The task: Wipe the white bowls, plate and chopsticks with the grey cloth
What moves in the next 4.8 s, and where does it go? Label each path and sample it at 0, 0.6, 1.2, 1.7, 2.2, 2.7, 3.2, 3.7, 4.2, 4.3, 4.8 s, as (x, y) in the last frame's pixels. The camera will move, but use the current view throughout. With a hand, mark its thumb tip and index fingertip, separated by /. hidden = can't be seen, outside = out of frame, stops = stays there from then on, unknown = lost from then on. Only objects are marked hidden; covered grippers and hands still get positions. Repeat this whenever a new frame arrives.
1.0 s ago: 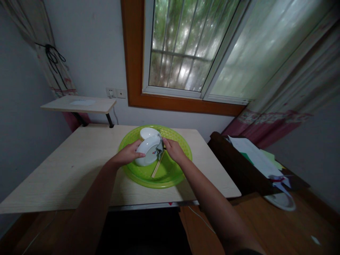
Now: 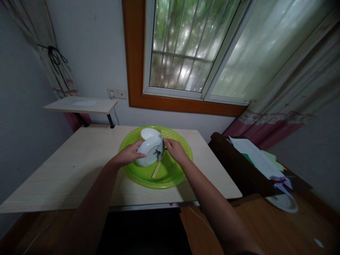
grey cloth: (161, 148) (152, 138) (161, 148) (153, 139) (159, 144) (157, 142) (157, 142) (162, 146) (158, 140) (162, 145) (163, 149)
right hand: (164, 140)/(160, 141) (156, 151)/(148, 143) (165, 146)/(161, 141) (158, 156)/(147, 144) (161, 146)/(159, 136) (160, 148)/(156, 136) (158, 147)/(155, 137) (164, 144)/(160, 139) (160, 144)/(155, 137) (163, 143)/(159, 137) (164, 144)/(160, 140)

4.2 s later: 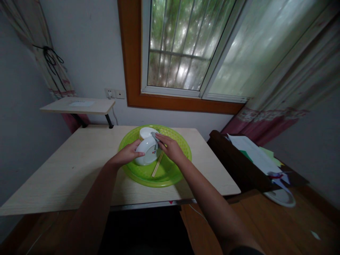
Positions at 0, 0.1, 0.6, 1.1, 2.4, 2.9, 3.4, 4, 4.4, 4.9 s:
grey cloth: (156, 140) (160, 144) (162, 148) (158, 147) (158, 144) (159, 144) (162, 143) (151, 138) (160, 139) (151, 137)
left hand: (145, 154)/(145, 148) (146, 155)/(146, 147) (145, 156)/(145, 147) (148, 153)/(147, 138) (142, 149)/(140, 142) (142, 151)/(140, 141) (145, 150)/(142, 142) (143, 152)/(141, 145) (142, 150)/(141, 141) (144, 152)/(142, 144)
right hand: (158, 143)/(154, 136) (161, 142)/(158, 136) (163, 143)/(159, 139) (159, 144)/(154, 139) (155, 146)/(155, 136) (155, 147)/(156, 136) (157, 144)/(160, 135) (153, 148)/(146, 142) (161, 140)/(158, 135) (151, 150)/(145, 139)

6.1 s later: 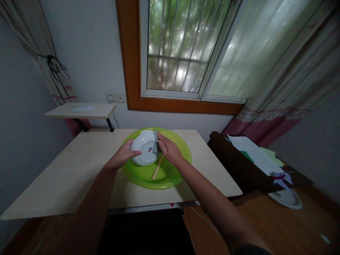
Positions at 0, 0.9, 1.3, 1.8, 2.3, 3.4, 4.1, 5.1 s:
white plate: (144, 149) (146, 147) (147, 151) (145, 157) (146, 149) (147, 152) (146, 147) (146, 149)
grey cloth: (156, 143) (159, 143) (158, 143) (148, 139) (158, 141) (155, 139) (160, 145) (159, 145)
right hand: (159, 142)/(155, 134) (158, 143)/(159, 133) (157, 145)/(156, 134) (151, 154)/(141, 148) (161, 145)/(155, 135) (155, 147)/(152, 135) (162, 139)/(158, 134) (161, 141)/(158, 134)

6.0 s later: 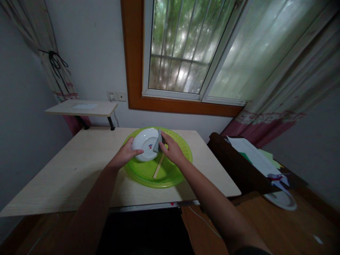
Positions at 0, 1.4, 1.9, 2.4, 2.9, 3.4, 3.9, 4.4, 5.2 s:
white plate: (146, 145) (144, 154) (147, 147) (148, 150) (148, 152) (145, 158) (147, 154) (146, 157) (145, 158)
grey cloth: (158, 143) (151, 139) (161, 144) (162, 144) (160, 144) (150, 142) (159, 149) (150, 141) (150, 138)
left hand: (143, 150)/(141, 138) (148, 156)/(148, 145) (146, 152)/(144, 141) (147, 153)/(149, 142) (148, 156)/(149, 146) stops
right hand: (159, 143)/(159, 132) (150, 157)/(142, 145) (159, 143)/(160, 134) (158, 146)/(160, 135) (156, 150)/(156, 137) (151, 159)/(145, 144) (161, 142)/(157, 142) (151, 154)/(145, 144) (147, 155)/(141, 145)

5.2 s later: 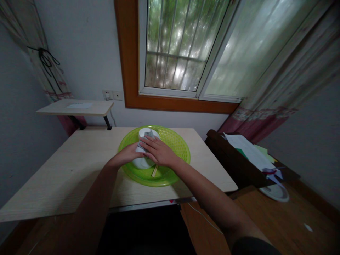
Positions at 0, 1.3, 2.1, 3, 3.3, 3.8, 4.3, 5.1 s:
white plate: (143, 157) (145, 145) (146, 147) (144, 151) (146, 149) (142, 150) (146, 148) (146, 146)
grey cloth: (147, 137) (158, 139) (157, 138) (152, 136) (156, 138) (150, 135) (157, 137) (160, 143)
left hand: (147, 154)/(148, 146) (142, 146)/(143, 137) (144, 149)/(144, 139) (146, 154)/(145, 143) (145, 154)/(144, 144) (145, 151)/(143, 140) (145, 153)/(143, 144) (144, 151)/(142, 140)
right hand: (145, 154)/(139, 144) (155, 143)/(156, 130) (157, 142)/(154, 131) (151, 148)/(146, 138) (156, 140)/(153, 132) (149, 153)/(142, 143) (156, 143)/(153, 131) (155, 142)/(157, 132)

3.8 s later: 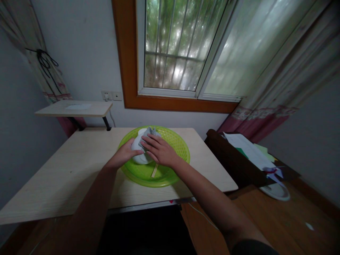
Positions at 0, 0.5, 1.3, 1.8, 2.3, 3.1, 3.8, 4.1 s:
grey cloth: (149, 135) (156, 137) (160, 143) (159, 142) (155, 139) (155, 143) (152, 142) (152, 139)
left hand: (144, 151)/(142, 140) (145, 154)/(143, 144) (143, 151)/(141, 140) (145, 151)/(144, 141) (144, 153)/(143, 144) (142, 150)/(139, 140) (141, 147)/(137, 135) (141, 148)/(138, 135)
right hand: (148, 154)/(141, 143) (155, 143)/(152, 131) (154, 143)/(156, 133) (154, 145)/(154, 133) (153, 146)/(152, 133) (156, 141)/(153, 131) (154, 143)/(151, 134) (152, 147)/(148, 136)

